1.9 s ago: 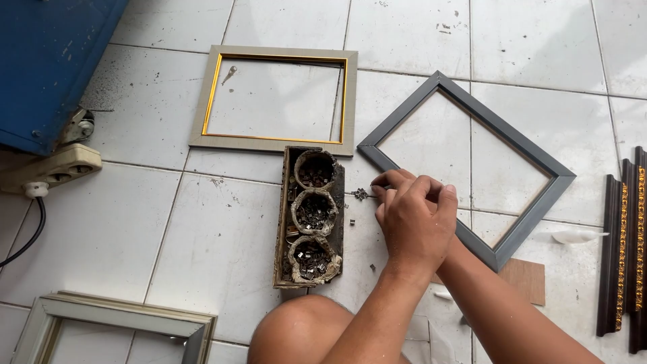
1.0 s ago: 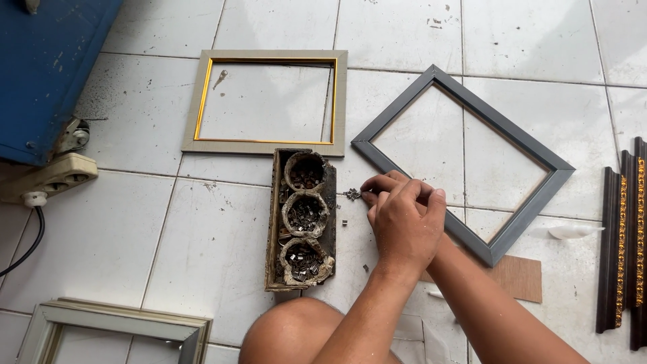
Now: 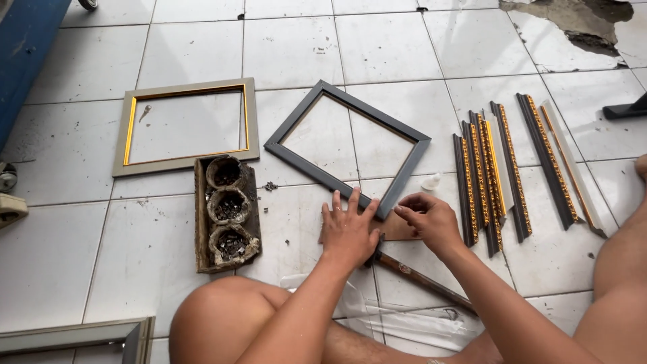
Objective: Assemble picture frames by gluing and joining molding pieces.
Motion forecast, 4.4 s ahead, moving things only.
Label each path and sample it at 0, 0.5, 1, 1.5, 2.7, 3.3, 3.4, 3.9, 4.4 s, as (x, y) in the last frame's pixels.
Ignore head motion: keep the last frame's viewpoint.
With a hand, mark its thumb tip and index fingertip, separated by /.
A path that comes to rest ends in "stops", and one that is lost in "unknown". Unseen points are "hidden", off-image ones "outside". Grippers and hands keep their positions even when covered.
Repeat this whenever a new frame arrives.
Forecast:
hammer with wooden handle: (414, 276) (414, 276) (414, 276) (397, 262) (406, 224) (408, 204) (409, 206) (398, 226) (396, 226)
small metal V-nail: (396, 205) (380, 205) (383, 210) (385, 216) (385, 216) (385, 216) (385, 216) hidden hidden
left hand: (377, 233)/(375, 203) (375, 235)/(376, 206) (374, 237)/(368, 196) (366, 247)/(362, 213) (404, 266)/(388, 246) (400, 274)/(381, 258) (399, 274)/(381, 260) (394, 272)/(383, 260) (395, 270)/(382, 261)
right hand: (395, 209)/(400, 205) (390, 211)/(381, 202) (386, 214)/(383, 190) (409, 285)/(407, 262) (423, 249)/(414, 214) (427, 234)/(422, 196) (425, 237)/(425, 202) (413, 250)/(401, 220) (411, 248)/(399, 220)

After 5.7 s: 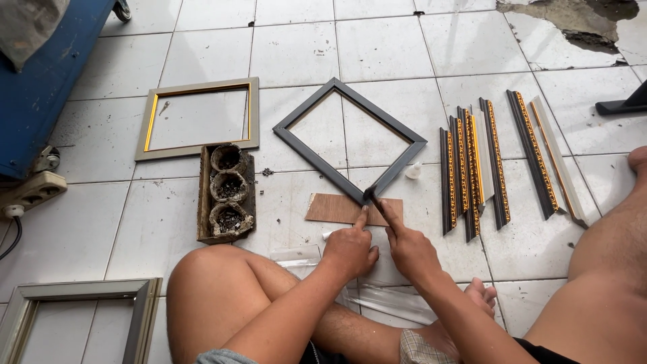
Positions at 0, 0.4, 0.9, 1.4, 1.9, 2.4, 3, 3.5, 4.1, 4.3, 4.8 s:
hammer with wooden handle: (382, 210) (381, 213) (367, 235) (355, 254) (350, 251) (345, 248) stops
left hand: (374, 249)/(361, 242) (375, 252)/(362, 243) (319, 175)/(318, 189) (323, 164)/(317, 161) (309, 151)/(306, 148) (303, 136)/(300, 133) (367, 208)/(367, 190) (466, 231)/(473, 165) unknown
right hand: (389, 229)/(382, 200) (387, 232)/(382, 205) (364, 250)/(378, 258) (317, 206)/(325, 215) (290, 189)/(295, 195) (283, 169)/(287, 175) (403, 188)/(415, 181) (533, 211)/(501, 181) unknown

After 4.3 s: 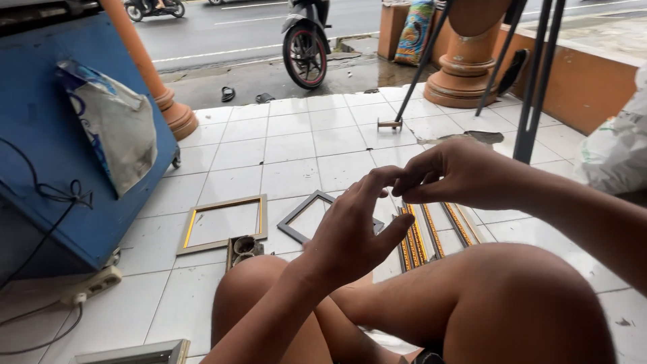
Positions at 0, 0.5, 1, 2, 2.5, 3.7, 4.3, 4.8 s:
left hand: (406, 218)/(401, 178) (350, 195)/(344, 172) (338, 314)/(320, 317) (339, 299)/(329, 302) (340, 309)/(329, 305) stops
right hand: (404, 200)/(394, 196) (346, 192)/(342, 189) (403, 275)/(398, 282) (397, 270)/(392, 276) (397, 276)/(391, 282) (396, 277)/(391, 281) stops

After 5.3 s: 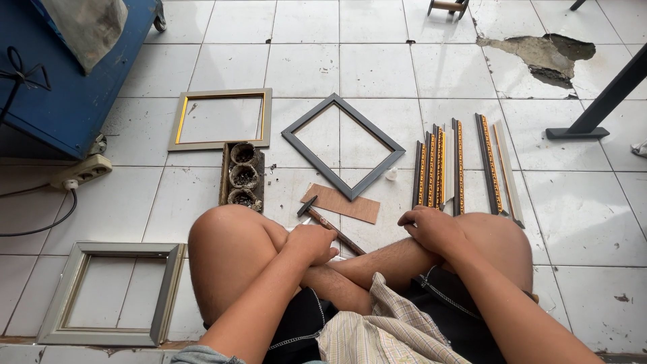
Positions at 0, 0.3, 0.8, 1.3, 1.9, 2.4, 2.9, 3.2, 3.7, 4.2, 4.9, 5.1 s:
left hand: (335, 251)/(332, 241) (334, 251)/(331, 242) (335, 250)/(332, 241) (336, 251)/(332, 242) (334, 251)/(331, 242) (333, 251)/(328, 245) (332, 255)/(326, 250) (334, 262)/(325, 256) (340, 248)/(336, 241) (353, 233)/(352, 220) (367, 236)/(357, 220) (367, 238)/(357, 222)
right hand: (407, 227)/(403, 226) (407, 227)/(402, 226) (407, 226)/(401, 225) (407, 227)/(402, 226) (407, 228)/(403, 227) (409, 233)/(404, 231) (411, 236)/(405, 235) (410, 238)/(405, 236) (398, 232)/(394, 232) (360, 203)/(355, 201) (358, 196)/(353, 182) (357, 195)/(353, 180)

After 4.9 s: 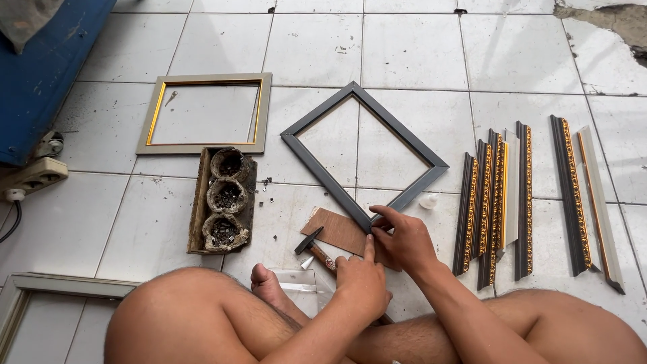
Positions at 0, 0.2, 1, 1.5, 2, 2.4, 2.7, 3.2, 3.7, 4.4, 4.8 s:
hammer with wooden handle: (334, 267) (334, 267) (334, 267) (351, 281) (370, 208) (408, 214) (394, 209) (368, 196) (364, 198) (383, 201) (387, 218)
small metal V-nail: (371, 226) (372, 226) (365, 216) (365, 216) (365, 216) (365, 216) (365, 216) (369, 217) (369, 214) (359, 215) (359, 215)
left hand: (389, 295)/(375, 266) (389, 298)/(376, 268) (376, 282)/(360, 256) (356, 246)/(357, 241) (331, 231)/(331, 223) (376, 272)/(370, 252) (379, 272)/(370, 251) (385, 274)/(369, 258) (388, 274)/(370, 261) (380, 277)/(366, 255) (372, 274)/(358, 256)
right hand: (378, 231)/(372, 211) (377, 231)/(373, 209) (376, 244)/(381, 225) (352, 275)/(363, 268) (378, 252)/(379, 245) (419, 249)/(411, 243) (402, 236)/(397, 227) (374, 222)/(375, 216) (373, 218)/(377, 217) (385, 221)/(393, 222) (396, 243)/(393, 217)

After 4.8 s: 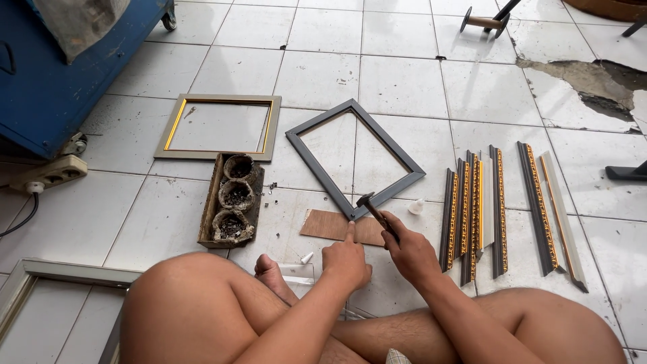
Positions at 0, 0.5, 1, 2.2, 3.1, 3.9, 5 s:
hammer with wooden handle: (380, 218) (375, 217) (369, 226) (367, 226) (374, 216) (376, 223) (374, 260)
left hand: (366, 267)/(353, 252) (368, 266)/(351, 258) (367, 268)/(349, 258) (369, 267)/(353, 255) (372, 267)/(354, 253) (374, 262)/(359, 252) (346, 214)/(343, 208)
right hand: (388, 234)/(385, 213) (383, 234)/(375, 206) (377, 239)/(366, 218) (376, 241)/(363, 216) (381, 232)/(375, 202) (380, 235)/(379, 224) (368, 207)/(352, 196)

